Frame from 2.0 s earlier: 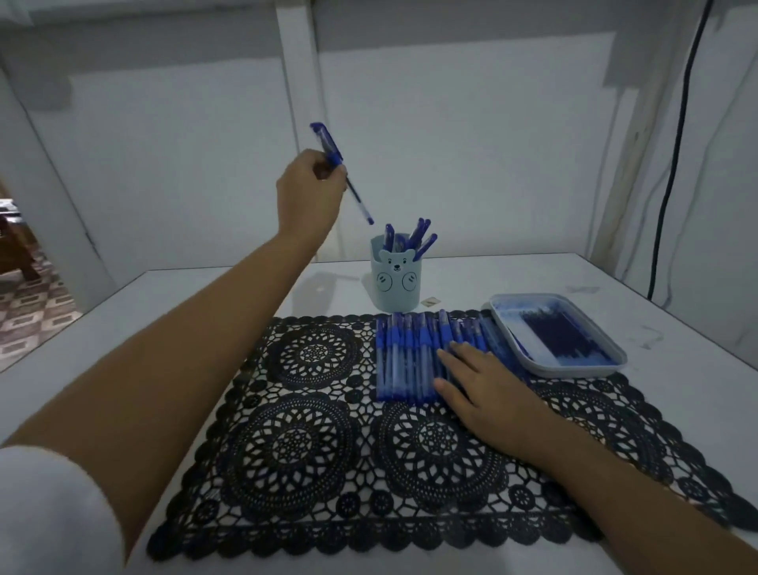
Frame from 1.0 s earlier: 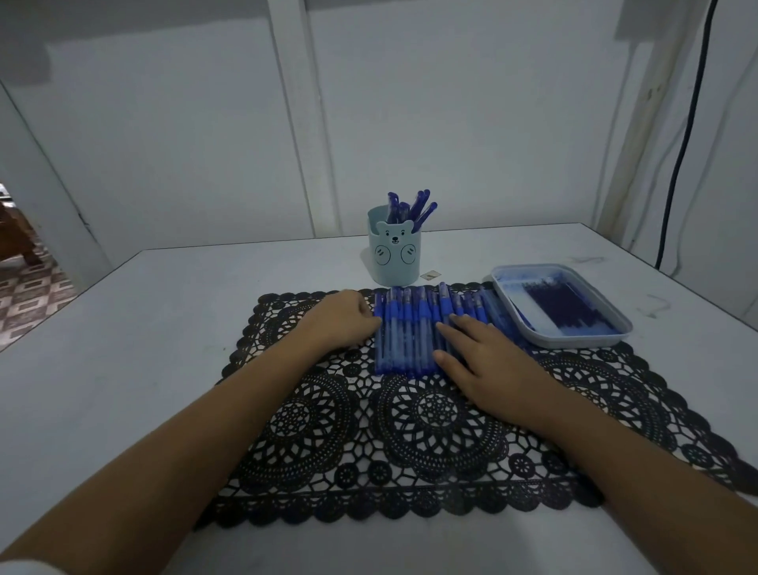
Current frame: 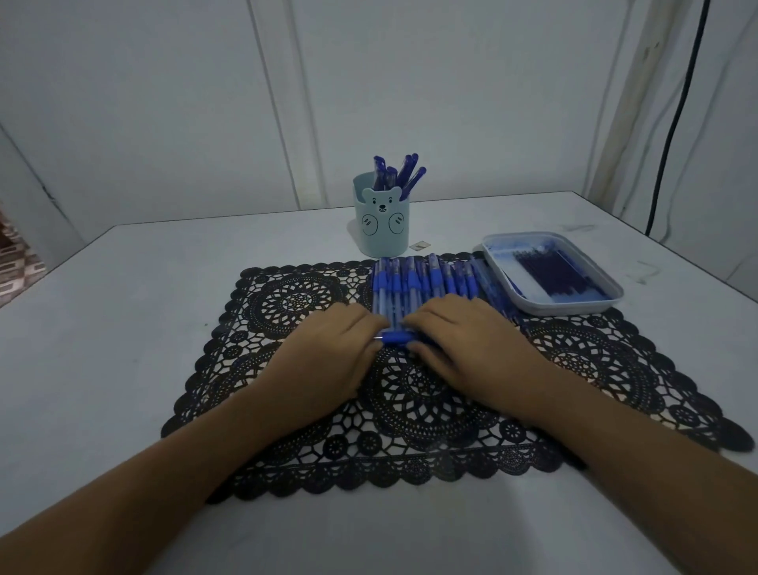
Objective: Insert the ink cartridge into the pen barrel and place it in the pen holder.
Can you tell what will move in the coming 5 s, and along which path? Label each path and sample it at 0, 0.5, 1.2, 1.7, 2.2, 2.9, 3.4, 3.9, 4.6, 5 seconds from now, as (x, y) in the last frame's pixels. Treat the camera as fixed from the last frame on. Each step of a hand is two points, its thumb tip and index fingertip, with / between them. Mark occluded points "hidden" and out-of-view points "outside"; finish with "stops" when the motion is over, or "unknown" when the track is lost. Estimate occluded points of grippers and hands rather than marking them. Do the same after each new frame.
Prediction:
blue gel pen with rubber grip: (386, 338) (392, 342) (400, 343) (372, 318) (388, 332) (389, 333) (386, 330) (373, 315) (385, 326) (369, 305)
clear blue pen cap: hidden hidden hidden (445, 330) hidden hidden hidden hidden (462, 350) (462, 350)
silver cone pen tip: hidden hidden hidden (415, 305) (429, 326) (434, 327) (436, 322) (435, 353) hidden hidden
empty clear ink cartridge: hidden hidden hidden hidden hidden hidden hidden (414, 300) (424, 317) (493, 246)
left hand: (379, 337)/(381, 331) (392, 346)/(393, 336) (386, 344)/(393, 328) (369, 322)/(368, 314) (381, 331)/(386, 322) (381, 332)/(387, 327) (380, 331)/(386, 328) (367, 317)/(375, 310) (378, 326)/(386, 323) (359, 311)/(368, 300)
right hand: (407, 346)/(407, 336) (405, 341)/(394, 337) (407, 346)/(398, 349) (443, 313)/(428, 320) (425, 300)/(438, 346) (430, 299)/(434, 340) (413, 328)/(422, 315) (423, 358)/(420, 347) (423, 318)/(416, 312) (555, 229)/(545, 241)

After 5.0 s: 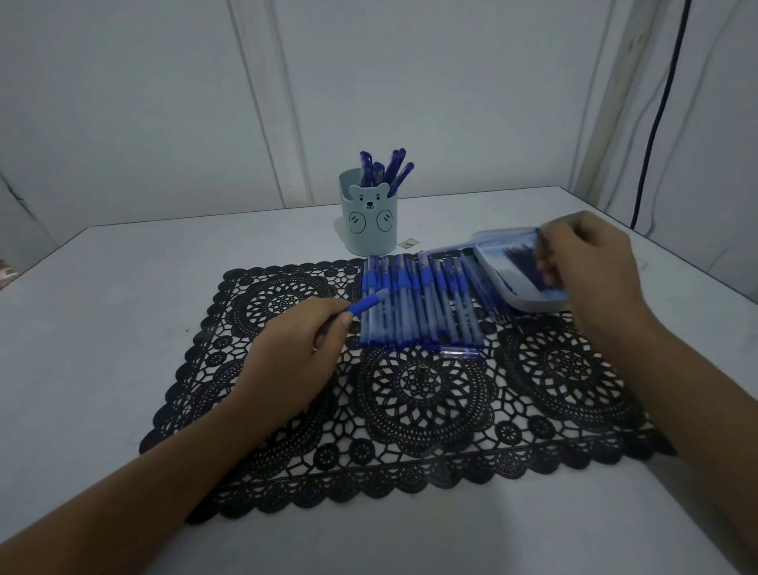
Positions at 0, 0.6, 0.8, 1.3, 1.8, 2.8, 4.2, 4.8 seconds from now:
blue gel pen with rubber grip: (358, 307) (356, 308) (359, 308) (358, 309) (361, 311) (365, 314) (366, 318) (378, 331)
silver cone pen tip: hidden hidden hidden hidden hidden hidden (425, 345) (418, 319)
empty clear ink cartridge: (483, 243) (488, 285) (481, 284) (481, 284) hidden hidden hidden hidden
blue ink cartridge: hidden hidden hidden (526, 264) (454, 227) (476, 260) (404, 300) hidden
left hand: (348, 313)/(357, 301) (350, 314)/(357, 303) (352, 315)/(357, 301) (353, 315)/(359, 303) (354, 317)/(361, 308) (358, 319)/(369, 312) (360, 321)/(368, 316) (369, 332)/(379, 328)
right hand: (546, 226)/(536, 238) (496, 268)/(507, 269) (526, 267)/(528, 273) (517, 281)/(533, 292) (467, 255)/(452, 249) (435, 282)/(432, 278) (410, 346)/(405, 346) (414, 310)/(415, 325)

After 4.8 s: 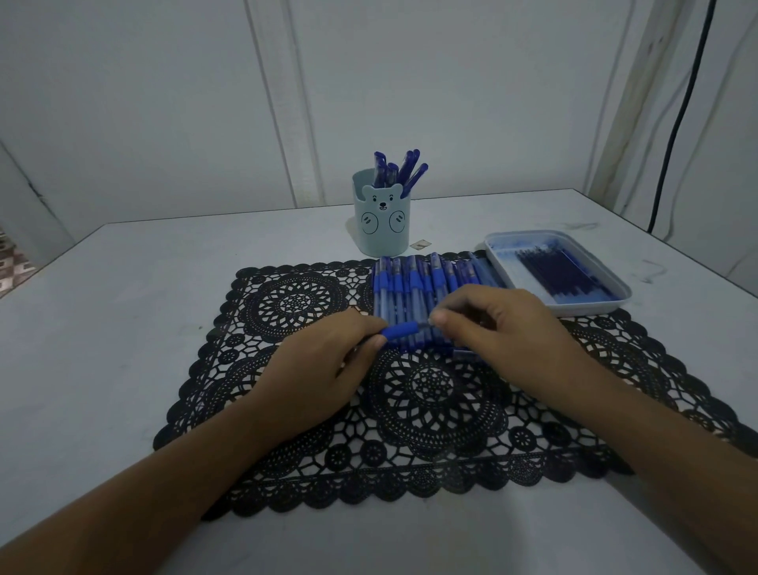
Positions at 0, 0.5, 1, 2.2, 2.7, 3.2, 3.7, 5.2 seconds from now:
blue gel pen with rubber grip: (391, 332) (396, 337) (398, 340) (389, 329) (388, 332) (393, 325) (312, 227) (372, 168)
clear blue pen cap: (462, 352) hidden hidden (463, 306) (434, 317) (418, 317) (328, 202) (369, 158)
left hand: (383, 333)/(392, 329) (387, 336)/(397, 331) (390, 340)/(399, 334) (381, 331)/(389, 326) (377, 330)/(390, 327) (387, 332)/(385, 315) (310, 233)/(307, 221) (392, 279)/(371, 290)
right hand: (428, 311)/(429, 327) (435, 301)/(444, 339) (443, 300)/(449, 343) (462, 295)/(458, 303) (431, 314)/(418, 318) (413, 314)/(404, 305) (445, 321)/(445, 285) (445, 322)/(441, 286)

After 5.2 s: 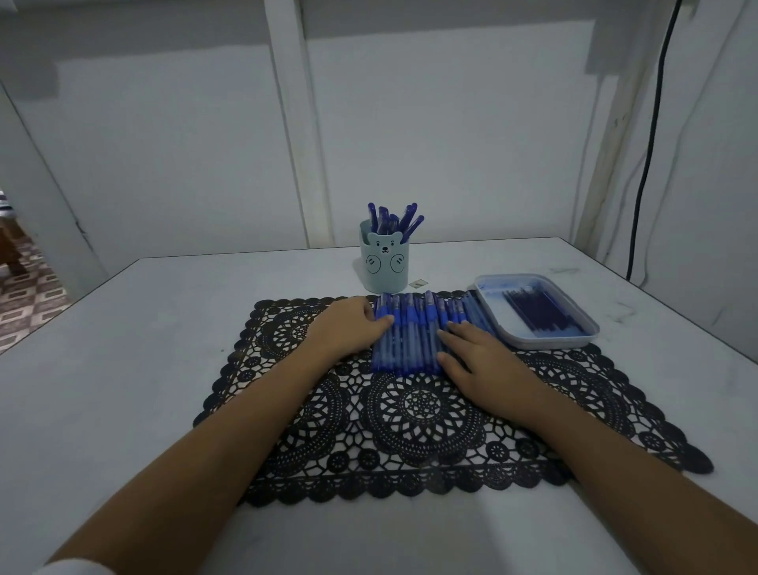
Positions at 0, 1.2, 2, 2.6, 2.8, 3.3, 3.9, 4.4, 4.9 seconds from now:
blue gel pen with rubber grip: (380, 332) (397, 371) (384, 358) (395, 365) (393, 369) (399, 369) (399, 373) (394, 365) (388, 360)
clear blue pen cap: hidden hidden (451, 374) (453, 393) stops
silver cone pen tip: hidden hidden (421, 349) (427, 359) (425, 363) (427, 367) (430, 371) (428, 359) (439, 340)
left hand: (391, 313)/(372, 322) (396, 373)/(398, 368) (384, 360)/(384, 355) (390, 365)/(399, 359) (391, 368)/(404, 367) (394, 372)/(402, 365) (396, 374)/(405, 366) (391, 367)/(399, 360) (387, 358)/(394, 360)
right hand: (435, 350)/(433, 320) (411, 375)/(411, 377) (441, 344)/(420, 329) (420, 347)/(424, 374) (421, 354)/(417, 372) (418, 342)/(445, 379) (418, 351)/(439, 373) (419, 345)/(430, 363) (429, 345)/(427, 342)

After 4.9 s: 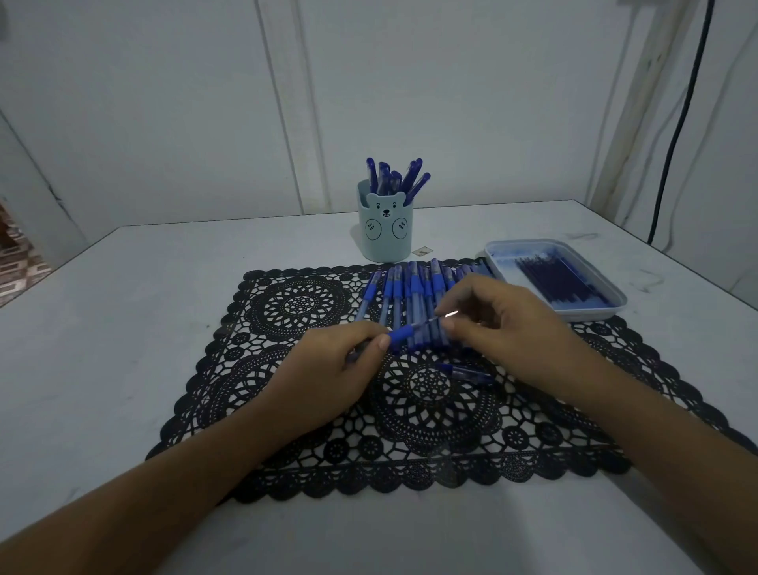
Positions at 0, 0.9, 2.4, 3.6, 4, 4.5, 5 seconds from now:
blue gel pen with rubber grip: (392, 338) (394, 337) (382, 324) (387, 326) stops
empty clear ink cartridge: (425, 322) (427, 325) (498, 292) hidden hidden hidden hidden
blue ink cartridge: hidden hidden (553, 277) (480, 259) (473, 271) (446, 295) (422, 310)
left hand: (390, 335)/(398, 336) (393, 336)/(400, 334) (376, 328)/(386, 339) (381, 330)/(397, 334) stops
right hand: (438, 319)/(436, 316) (431, 313)/(417, 317) (540, 298)/(553, 299) (445, 285)/(436, 278) (430, 300)/(418, 299) (453, 281)/(441, 290) (435, 340)/(437, 338)

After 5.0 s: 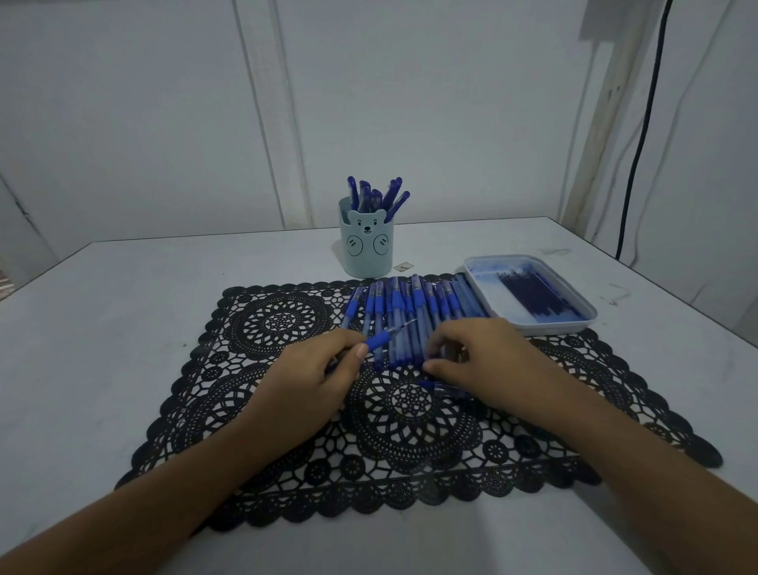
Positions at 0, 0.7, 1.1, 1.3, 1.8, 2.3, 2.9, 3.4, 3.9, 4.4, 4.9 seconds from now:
blue gel pen with rubber grip: (370, 343) (376, 350) (384, 360) (382, 359) (383, 358) (380, 353) (375, 350) (374, 348) (372, 355) (374, 340) (303, 130)
clear blue pen cap: (441, 387) (441, 387) (441, 387) (441, 387) (441, 387) (441, 387) (442, 333) (434, 325) (408, 342) (405, 329) (287, 84)
silver cone pen tip: hidden (412, 336) (414, 353) (412, 350) (415, 350) (414, 344) (411, 337) (409, 332) (398, 344) hidden hidden
left hand: (365, 347)/(380, 356) (373, 352)/(384, 354) (377, 359)/(387, 352) (376, 358)/(387, 352) (377, 357)/(387, 352) (375, 358)/(381, 348) (373, 354)/(377, 346) (371, 350)/(378, 343) (365, 352)/(378, 349) (374, 345)/(373, 334) (300, 119)/(299, 119)
right hand: (416, 356)/(418, 353) (409, 325)/(406, 331) (405, 340)/(413, 356) (406, 333)/(412, 350) (408, 331)/(413, 359) (410, 344)/(425, 361) (434, 324)/(421, 324) (437, 305)/(427, 312) (404, 343)/(388, 339) (399, 329)/(404, 318) (416, 337)/(416, 302)

